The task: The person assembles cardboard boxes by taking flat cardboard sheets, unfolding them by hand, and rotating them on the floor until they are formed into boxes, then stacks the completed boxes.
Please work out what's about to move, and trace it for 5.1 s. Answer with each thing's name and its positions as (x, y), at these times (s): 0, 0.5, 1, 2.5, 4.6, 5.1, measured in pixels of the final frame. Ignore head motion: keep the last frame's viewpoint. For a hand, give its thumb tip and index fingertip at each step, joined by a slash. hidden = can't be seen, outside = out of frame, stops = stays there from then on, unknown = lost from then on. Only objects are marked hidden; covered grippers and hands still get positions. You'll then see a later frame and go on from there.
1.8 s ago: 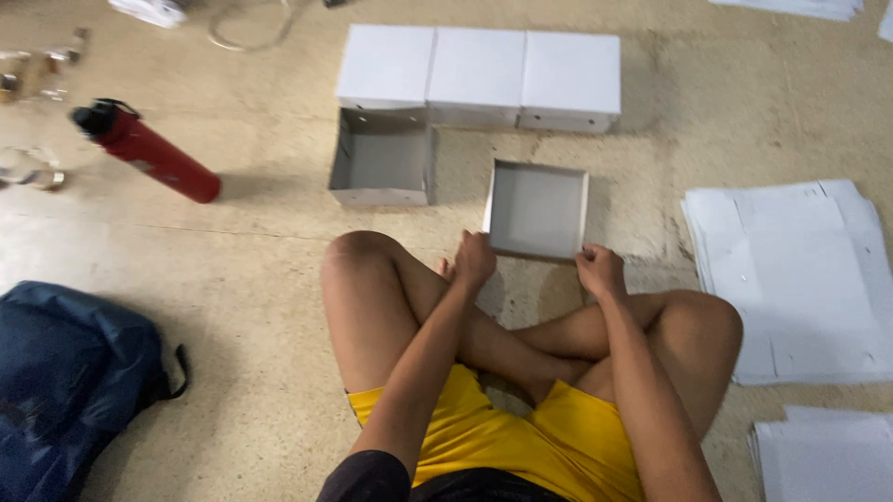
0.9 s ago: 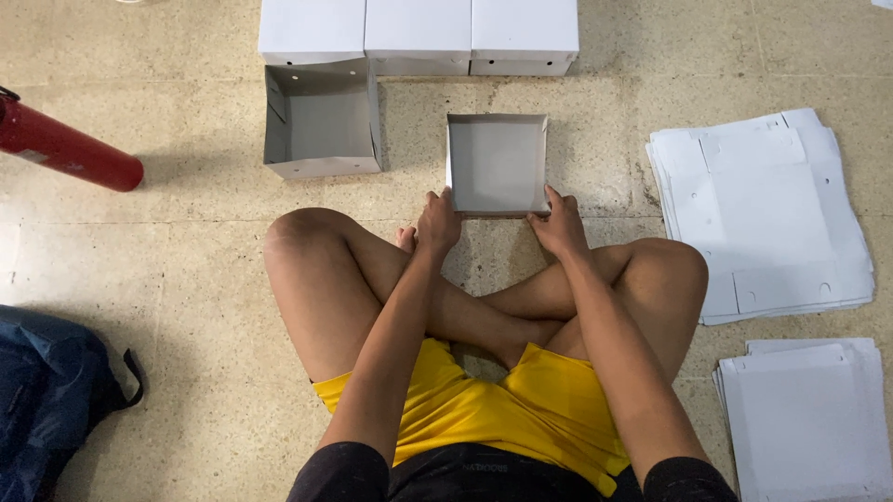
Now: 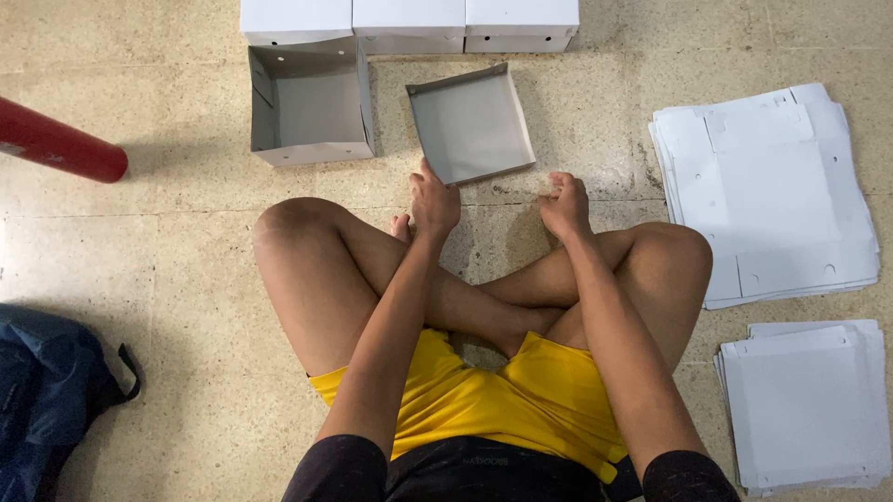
shallow white cardboard box lid: (470, 125) (497, 152) stops
left hand: (453, 188)/(422, 162) (450, 207)/(452, 204) (443, 203)/(440, 192) (445, 210)/(440, 203) (439, 212)/(445, 209) (439, 207)/(432, 178)
right hand: (543, 200)/(553, 179) (532, 204)/(562, 167) (530, 209)/(549, 180) (535, 205)/(547, 184) (538, 207)/(540, 206) (531, 207)/(545, 183)

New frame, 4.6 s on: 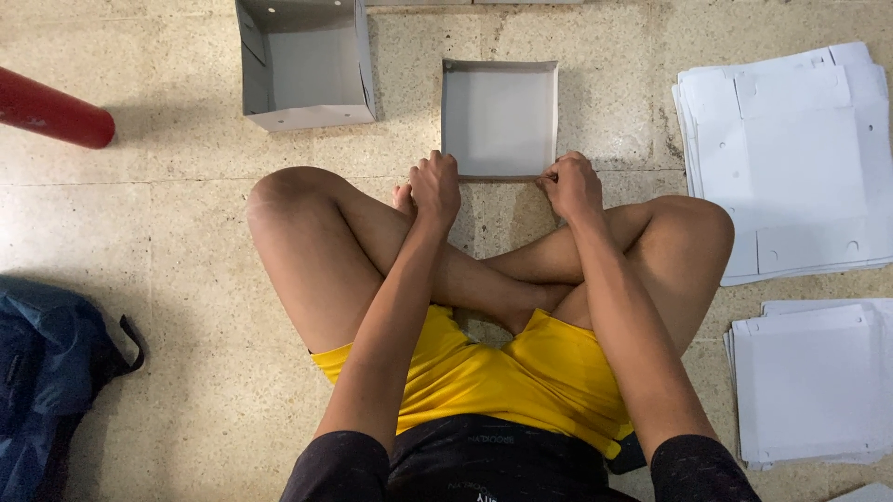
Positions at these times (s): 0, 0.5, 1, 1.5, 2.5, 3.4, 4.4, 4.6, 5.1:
shallow white cardboard box lid: (498, 120) (496, 120) (498, 123) (498, 116) (487, 92) (514, 115) (526, 136) (552, 148) (553, 146)
deep white cardboard box base with holes: (306, 60) (306, 60) (306, 60) (306, 60) (306, 60) (306, 60) (406, 122) (434, 135) (416, 124)
left hand: (440, 183)/(446, 180) (440, 177)/(432, 146) (447, 171)/(448, 169) (453, 173)/(445, 154) (471, 165)/(457, 158) (478, 170)/(462, 154) (453, 172)/(458, 172) (474, 194)/(480, 190) (438, 189)/(378, 121)
right hand: (544, 178)/(547, 177) (537, 178)/(554, 152) (539, 177)/(548, 157) (537, 173)/(552, 146) (540, 166)/(571, 130) (556, 149)/(579, 146) (575, 152)/(573, 166) (618, 145)/(603, 173) (614, 145)/(614, 155)

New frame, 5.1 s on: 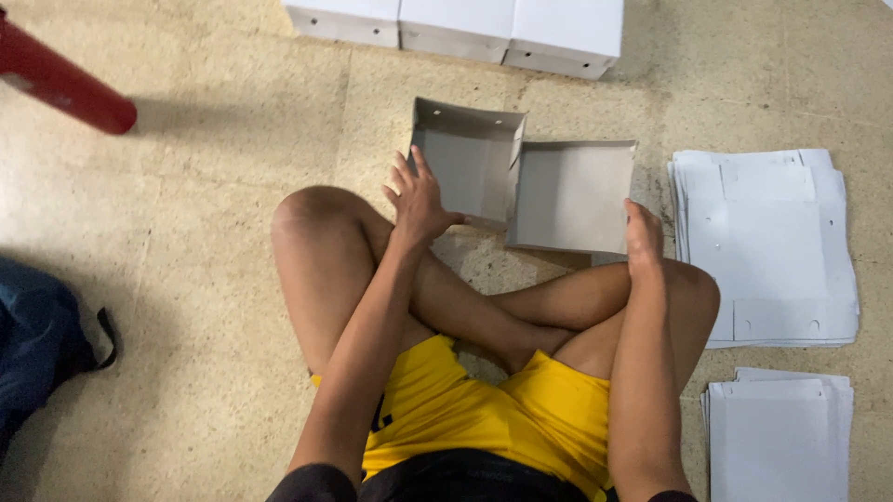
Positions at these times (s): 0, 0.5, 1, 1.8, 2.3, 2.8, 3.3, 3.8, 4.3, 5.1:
shallow white cardboard box lid: (572, 197) (605, 113) (501, 81) (520, 149) (524, 158) (509, 131) (498, 125) (500, 84) (494, 98) (504, 139)
deep white cardboard box base with holes: (466, 160) (475, 163) (492, 165) (509, 165) (520, 172) (509, 148) (532, 130) (552, 84) (517, 115) (527, 144)
left hand: (466, 221)/(420, 152) (451, 202)/(447, 161) (469, 216)/(453, 157) (476, 206)/(445, 143) (482, 215)/(475, 152) (518, 208)/(480, 155) (497, 169)/(473, 124) (506, 176)/(485, 105) (480, 159)/(478, 123) (480, 150)/(496, 145)
right hand: (630, 203)/(626, 211) (653, 127)/(659, 116) (536, 80)/(534, 58) (510, 218)/(512, 194) (536, 225)/(595, 188) (545, 200)/(584, 164) (535, 176)/(554, 148) (553, 182)/(566, 127) (530, 175)/(540, 140) (546, 147)/(537, 143)

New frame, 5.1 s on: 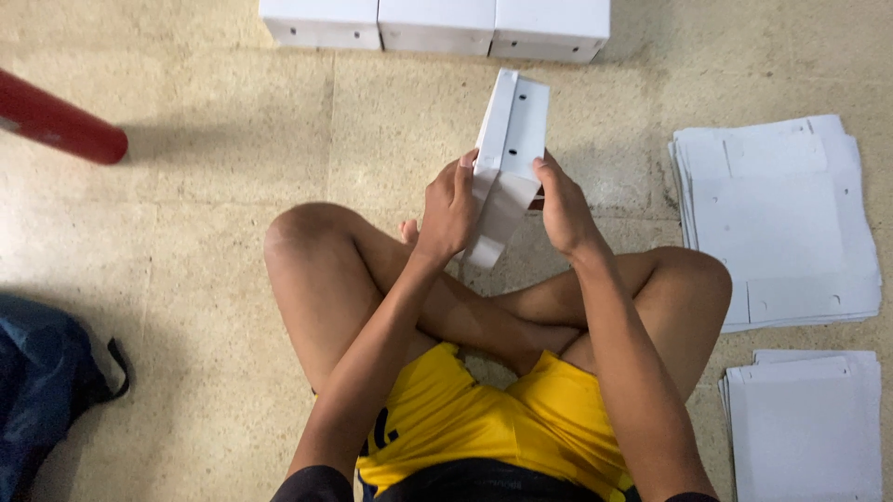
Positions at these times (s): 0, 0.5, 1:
shallow white cardboard box lid: (490, 146) (468, 93) (583, 81)
deep white cardboard box base with holes: (513, 160) (518, 122) (580, 106)
left hand: (465, 161)/(482, 151) (416, 148)/(439, 88) (541, 229)/(570, 172)
right hand: (534, 156)/(524, 147) (641, 174)/(618, 102) (572, 205)/(583, 193)

